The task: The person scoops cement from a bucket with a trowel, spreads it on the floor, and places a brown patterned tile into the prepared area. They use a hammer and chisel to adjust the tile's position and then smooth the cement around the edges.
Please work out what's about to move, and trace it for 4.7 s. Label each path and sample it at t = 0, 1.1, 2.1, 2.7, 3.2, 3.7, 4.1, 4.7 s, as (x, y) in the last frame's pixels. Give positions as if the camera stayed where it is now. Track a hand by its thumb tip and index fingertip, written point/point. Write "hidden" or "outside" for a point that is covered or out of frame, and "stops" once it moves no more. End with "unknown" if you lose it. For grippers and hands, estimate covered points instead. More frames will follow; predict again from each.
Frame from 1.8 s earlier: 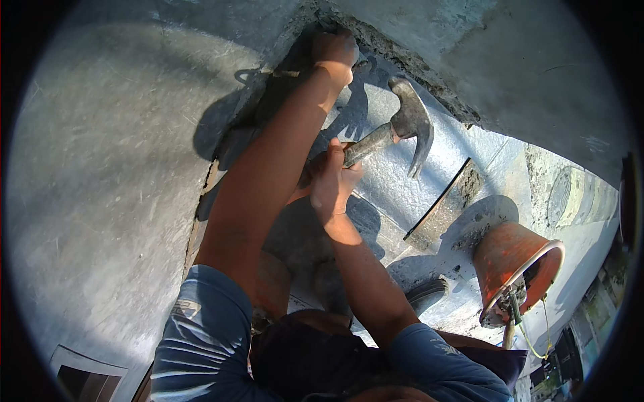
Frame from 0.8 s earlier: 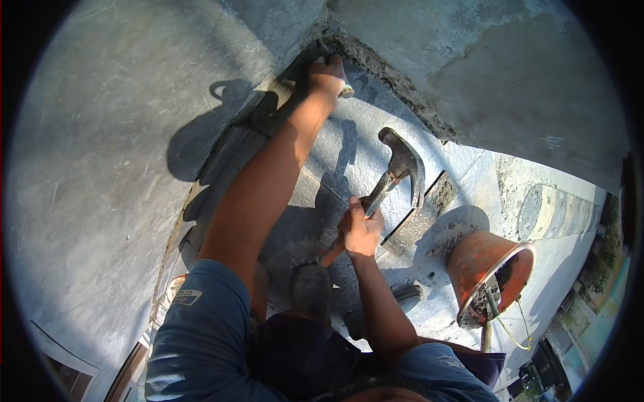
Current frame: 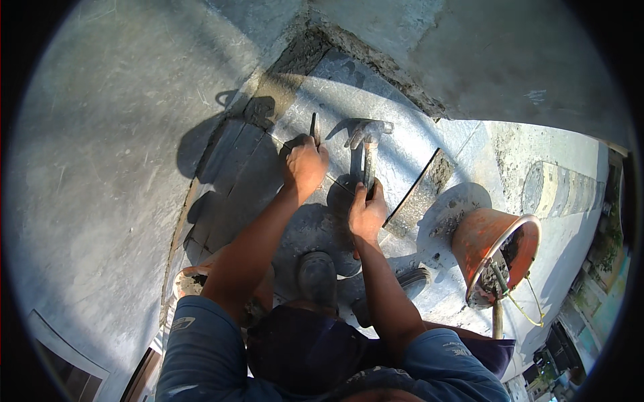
claw hammer with orange handle: (368, 171) (357, 166) (357, 160) (355, 160) (361, 158) (362, 165) (369, 156) (371, 168)
chisel with green handle: (316, 139) (311, 182) stops
left hand: (322, 146)/(310, 147) (318, 45)/(306, 42) (311, 42)/(306, 45) (313, 45)/(305, 48) (445, 145)/(440, 133) (310, 45)/(306, 47) (302, 41)/(296, 45) (301, 41)/(293, 40)
right hand: (360, 183)/(371, 181) (346, 183)/(360, 181) (346, 183)/(360, 180) (345, 183)/(359, 181) (341, 186)/(351, 179) (345, 183)/(358, 179) (341, 180)/(354, 177) (337, 187)/(353, 177)

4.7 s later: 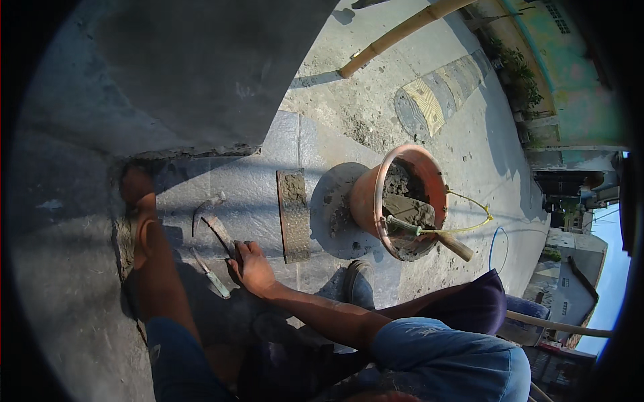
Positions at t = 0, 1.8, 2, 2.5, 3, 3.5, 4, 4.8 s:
claw hammer with orange handle: (223, 237) (212, 308) stops
narrow rectangular tile: (294, 215) (298, 208) (299, 202) (253, 223) (200, 249) (155, 218) (146, 219) (147, 210)
left hand: (140, 166)/(136, 168) (218, 223)/(204, 225) (279, 211)/(275, 210) (235, 227)/(246, 216) (181, 251)/(192, 237) (173, 272)/(177, 269) (158, 259)/(156, 255) (153, 254)/(151, 252)
right hand: (232, 260)/(239, 242) (291, 244)/(324, 214) (295, 239)/(326, 211) (282, 224)/(280, 210) (188, 224)/(176, 223) (137, 204)/(164, 192) (131, 201)/(167, 170) (139, 202)/(168, 170)

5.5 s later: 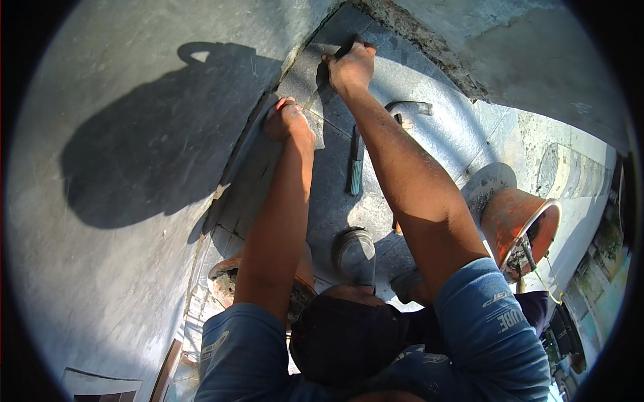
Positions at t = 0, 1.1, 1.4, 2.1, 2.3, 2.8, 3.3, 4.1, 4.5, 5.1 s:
claw hammer with orange handle: (404, 121) (415, 167) (416, 163) (510, 67) (480, 66) (449, 48) (422, 87) (397, 148) (400, 160) (418, 159)
narrow rectangular tile: (318, 60) (319, 39) stops
left hand: (287, 100)/(285, 100) (335, 52)/(333, 36) (334, 50)/(330, 34) (332, 50)/(322, 37) (336, 52)/(326, 37) (333, 49)/(324, 34) (316, 62)/(304, 47) (322, 64)/(313, 50) (321, 63)/(313, 51) (325, 65)/(314, 56)
right hand: (324, 60)/(350, 40) (389, 127)/(405, 94) (401, 128)/(411, 104) (528, 65)/(559, 56) (450, 43)/(484, 32) (433, 23)/(471, 10) (436, 49)/(453, 52) (420, 111)/(435, 102) (418, 114)/(435, 111) (417, 114)/(433, 110)

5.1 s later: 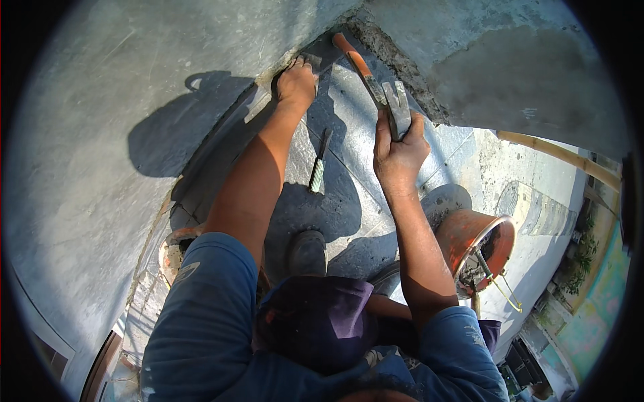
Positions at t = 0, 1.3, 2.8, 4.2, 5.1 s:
claw hammer with orange handle: (373, 88) (327, 140) (283, 55) (319, 27) (283, 49)
left hand: (313, 76)/(306, 67) (302, 108)/(284, 92) (298, 114)/(286, 104) (295, 114)/(284, 101) (297, 113)/(284, 99)
right hand: (383, 113)/(397, 113) (337, 188)/(334, 174) (303, 60)/(296, 37) (340, 35)/(339, 18) (306, 50)/(312, 35)

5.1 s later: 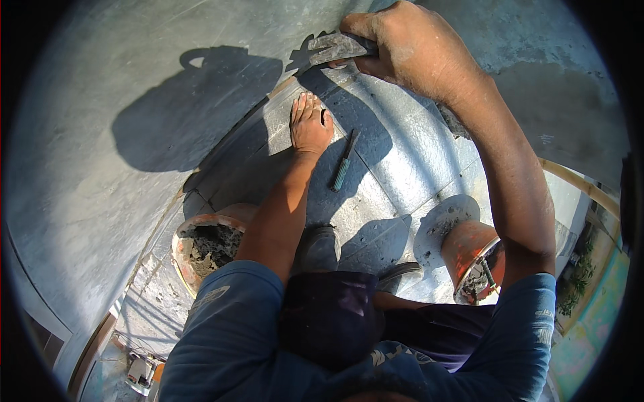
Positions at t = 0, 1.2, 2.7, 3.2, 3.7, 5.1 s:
claw hammer with orange handle: (344, 50) (400, 36) (398, 38) (345, 60) (346, 50) (380, 30)
right hand: (367, 56)/(374, 43) (415, 38)/(419, 19) (421, 50)/(436, 38) (376, 65)/(380, 51) (368, 61)/(362, 39) (404, 38)/(412, 24)

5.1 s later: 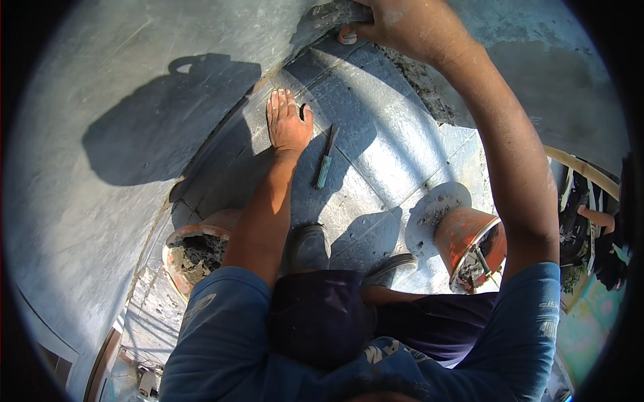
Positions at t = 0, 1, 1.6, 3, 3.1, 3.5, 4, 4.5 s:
claw hammer with orange handle: (342, 20) (347, 19) (355, 15) (284, 65) (274, 68) (275, 58) (319, 56) (303, 61)
left hand: (306, 106)/(287, 90) (305, 107)/(285, 91) (304, 105)/(285, 89) (301, 111)/(289, 102) (300, 111)/(288, 102) (302, 109)/(288, 94) (304, 107)/(294, 103) (293, 109)/(286, 106)
right hand: (368, 26)/(375, 10) (369, 24)/(373, 8) (377, 19)/(383, 5) (310, 59)/(305, 51) (304, 62)/(294, 48) (302, 52)/(291, 44) (343, 70)/(340, 44) (325, 71)/(322, 44)

